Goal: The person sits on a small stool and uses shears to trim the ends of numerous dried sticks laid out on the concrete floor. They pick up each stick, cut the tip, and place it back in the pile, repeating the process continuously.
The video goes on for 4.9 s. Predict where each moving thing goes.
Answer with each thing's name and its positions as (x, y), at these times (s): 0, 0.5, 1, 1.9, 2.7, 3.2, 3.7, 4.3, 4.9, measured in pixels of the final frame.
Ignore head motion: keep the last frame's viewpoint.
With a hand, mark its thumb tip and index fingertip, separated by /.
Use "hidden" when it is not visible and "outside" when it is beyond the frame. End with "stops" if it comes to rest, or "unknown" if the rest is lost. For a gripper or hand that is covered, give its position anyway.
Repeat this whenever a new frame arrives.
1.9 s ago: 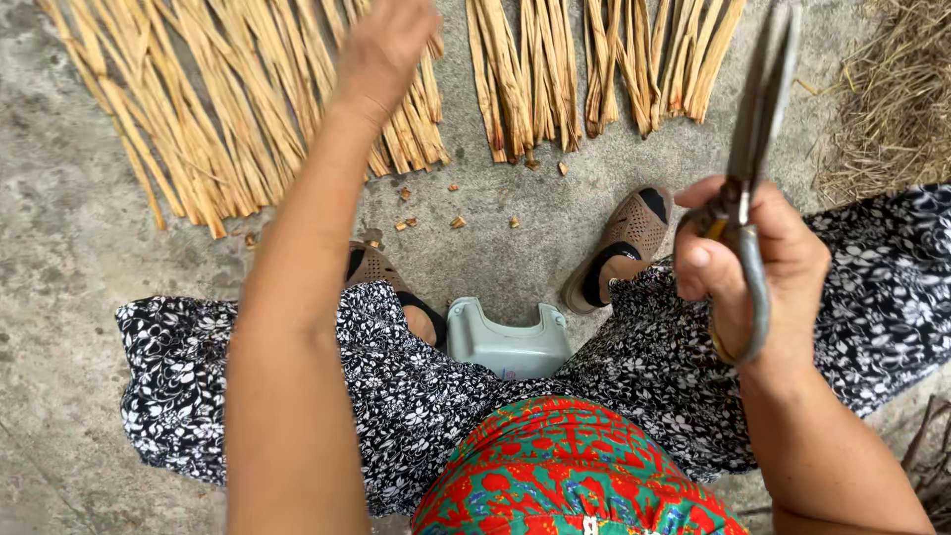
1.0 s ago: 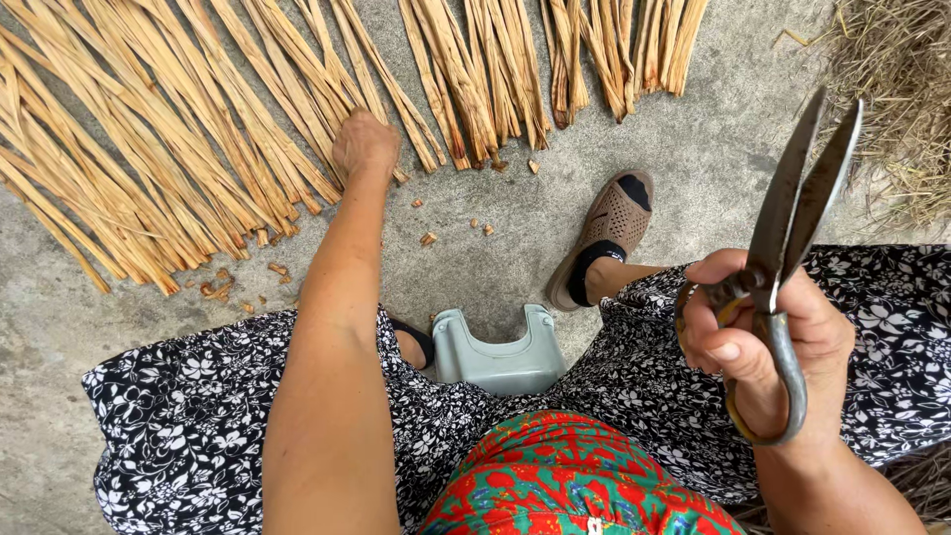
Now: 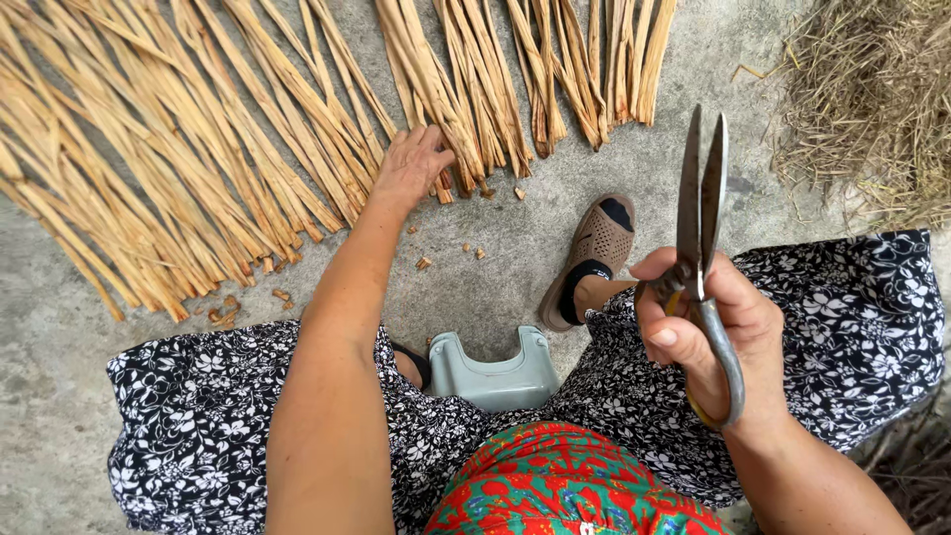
metal shears: (691, 276) (673, 242) (575, 325) (552, 323) (545, 347) (618, 344) (713, 402) (737, 405) (684, 343)
dried stick with reddish end: (428, 98) (417, 45) (378, 338) (329, 402) (286, 462) hidden hidden hidden hidden
left hand: (426, 164)/(446, 164) (432, 66)/(442, 49) (376, 286)/(409, 232) (431, 332)/(434, 296) (425, 393)/(429, 354) unknown
right hand: (650, 327)/(644, 270) (629, 295)/(628, 246) (538, 400)/(547, 271) (517, 389)/(518, 296) (531, 396)/(530, 346) (597, 394)/(581, 347) (699, 483)/(653, 393) (728, 485)/(678, 397) (668, 400)/(635, 340)

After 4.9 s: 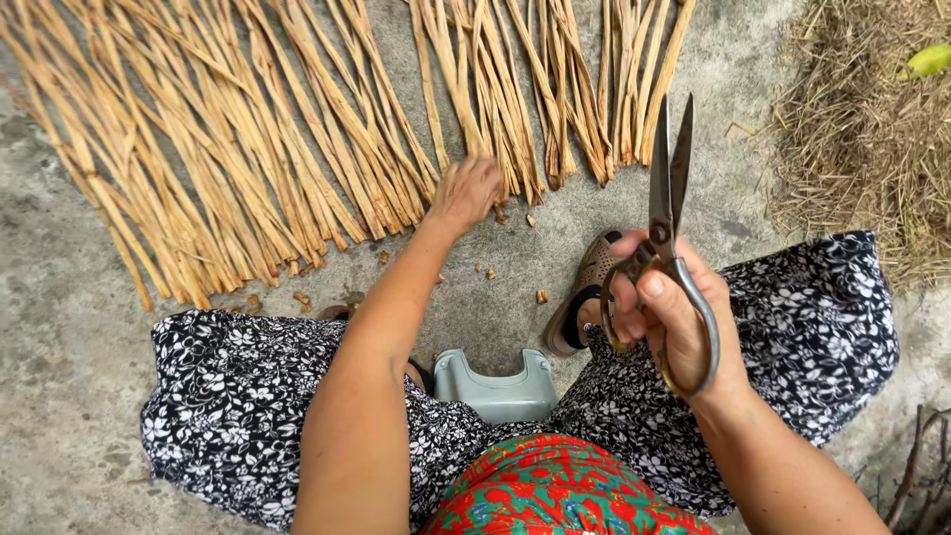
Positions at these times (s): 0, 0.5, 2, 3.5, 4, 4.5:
metal shears: (661, 236) (597, 187) (549, 284) (692, 171) (699, 200) (686, 197)
dried tan stick: (470, 97) outside (377, 307) hidden hidden hidden
left hand: (498, 175)/(507, 165) outside (485, 279)/(485, 264) unknown
right hand: (647, 275)/(622, 249) (566, 236)/(565, 180) (536, 323)/(533, 302) (683, 222)/(650, 197) (685, 249)/(655, 226) (672, 245)/(643, 221)

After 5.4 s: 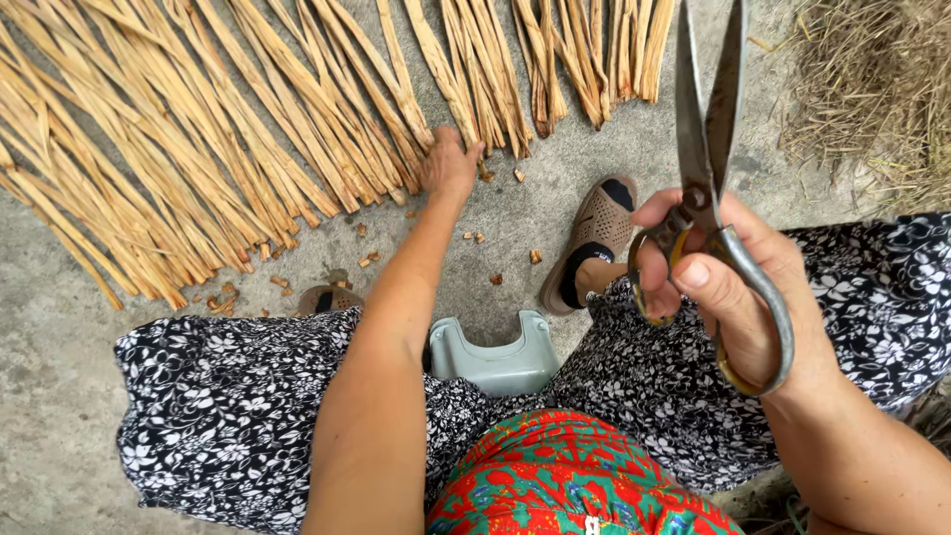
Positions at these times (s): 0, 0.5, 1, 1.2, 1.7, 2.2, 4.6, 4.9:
metal shears: (698, 199) (692, 175) (658, 166) (559, 212) (514, 210) (560, 222) (809, 191) (820, 203)
wide pale dried stick: (438, 67) (434, 35) (329, 0) (322, 144) (374, 148) (383, 240) hidden (390, 51)
left hand: (483, 142)/(452, 133) (455, 89)/(436, 50) (202, 99)/(205, 49) (208, 152)/(238, 122) (403, 185)/(416, 166) (441, 278)/(445, 235) unknown
right hand: (681, 266)/(646, 219) (675, 245)/(634, 195) (625, 246)/(592, 152) (520, 284)/(504, 174) (500, 293)/(490, 184) (541, 289)/(546, 225) (801, 261)/(742, 224) (807, 266)/(755, 237)

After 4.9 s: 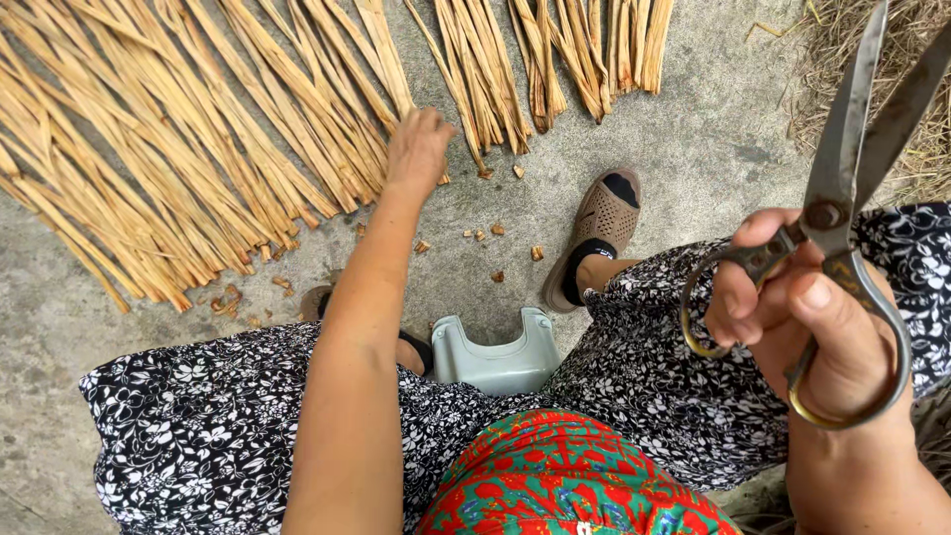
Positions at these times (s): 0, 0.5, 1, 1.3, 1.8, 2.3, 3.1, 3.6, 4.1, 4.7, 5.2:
metal shears: (826, 217) (804, 228) (794, 231) (785, 224) (762, 173) (589, 244) (581, 262) (625, 284) (819, 218) (814, 218) (795, 219)
flat dried tan stick: hidden hidden hidden (457, 51) outside (394, 195) (415, 269) (296, 291) (361, 29) hidden hidden
left hand: (437, 149)/(456, 128) (437, 146)/(452, 136) (458, 121)/(483, 104) (470, 105)/(483, 105) outside (452, 216)/(467, 176) (495, 278)/(499, 241) (464, 278)/(472, 263) (363, 18)/(387, 27) (472, 122)/(483, 114) (476, 113)/(483, 112)
right hand: (812, 286)/(758, 251) (792, 294)/(738, 248) (789, 293)/(727, 253) (781, 289)/(718, 245) (744, 244)/(697, 191) (559, 313)/(568, 230) (548, 323)/(558, 260) (614, 343)/(599, 297) (831, 285)/(754, 240) (819, 289)/(749, 240) (794, 288)/(730, 237)

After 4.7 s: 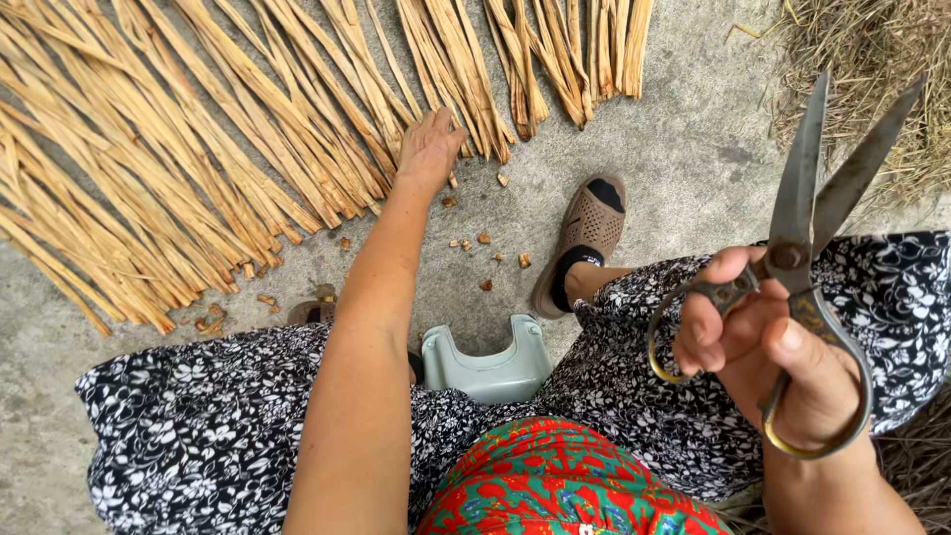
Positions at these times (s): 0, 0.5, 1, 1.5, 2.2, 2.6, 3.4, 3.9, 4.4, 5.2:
metal shears: (788, 259) (769, 258) (726, 260) (564, 288) (525, 328) (537, 311) (563, 327) (655, 369) (772, 277) (740, 256)
dried stick with broad brown end: hidden (427, 56) outside (311, 305) (336, 302) (350, 299) (345, 334) (346, 160) (346, 24) hidden
left hand: (452, 141)/(463, 132) (455, 132)/(462, 131) outside (370, 362)/(350, 278) (409, 343)/(404, 277) (427, 346)/(424, 271) (426, 371)/(441, 314) unknown
right hand: (794, 333)/(726, 275) (770, 332)/(707, 272) (688, 328)/(663, 248) (528, 390)/(556, 246) (491, 413)/(500, 282) (504, 380)/(516, 288) (534, 380)/(547, 313) (632, 442)/(609, 336) (787, 341)/(710, 297) (730, 323)/(681, 262)

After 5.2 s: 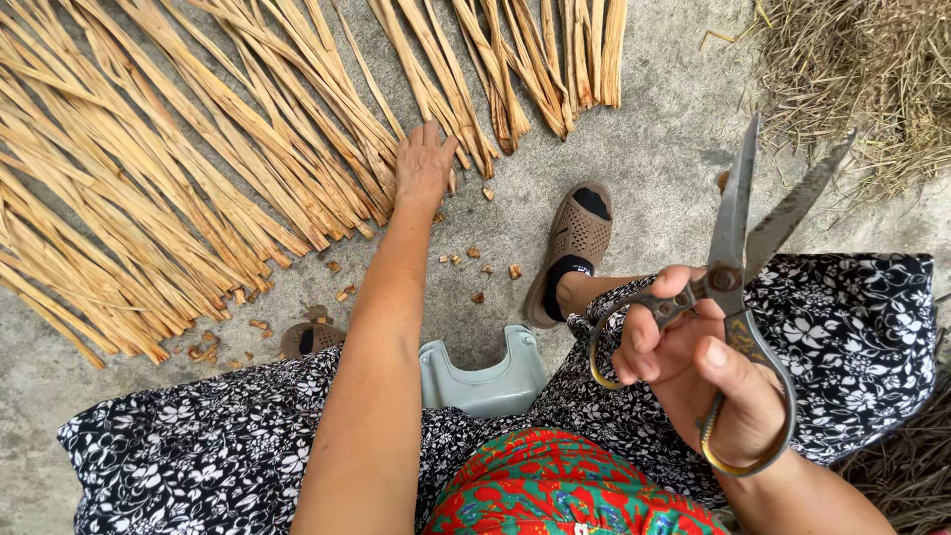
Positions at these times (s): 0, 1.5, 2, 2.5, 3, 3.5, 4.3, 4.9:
metal shears: (724, 279) (457, 369) (459, 329) (424, 331) (428, 327) (431, 329) (429, 342) (424, 349)
dried stick with curled tip: (413, 71) (282, 312) (254, 285) (282, 279) (321, 291) (303, 274) (298, 293) (294, 303)
left hand: (438, 153)/(450, 138) (206, 402)/(258, 321) (185, 389)/(179, 296) (195, 368)/(191, 316) (182, 379)/(183, 318) (169, 377)/(170, 330) (167, 410)/(179, 350) (161, 421)/(177, 381)
right hand: (718, 348)/(667, 285) (445, 461)/(428, 343) (448, 423)/(437, 305) (429, 400)/(434, 311) (439, 375)/(438, 321) (437, 376)/(436, 329) (440, 390)/(441, 340) (435, 391)/(437, 349)

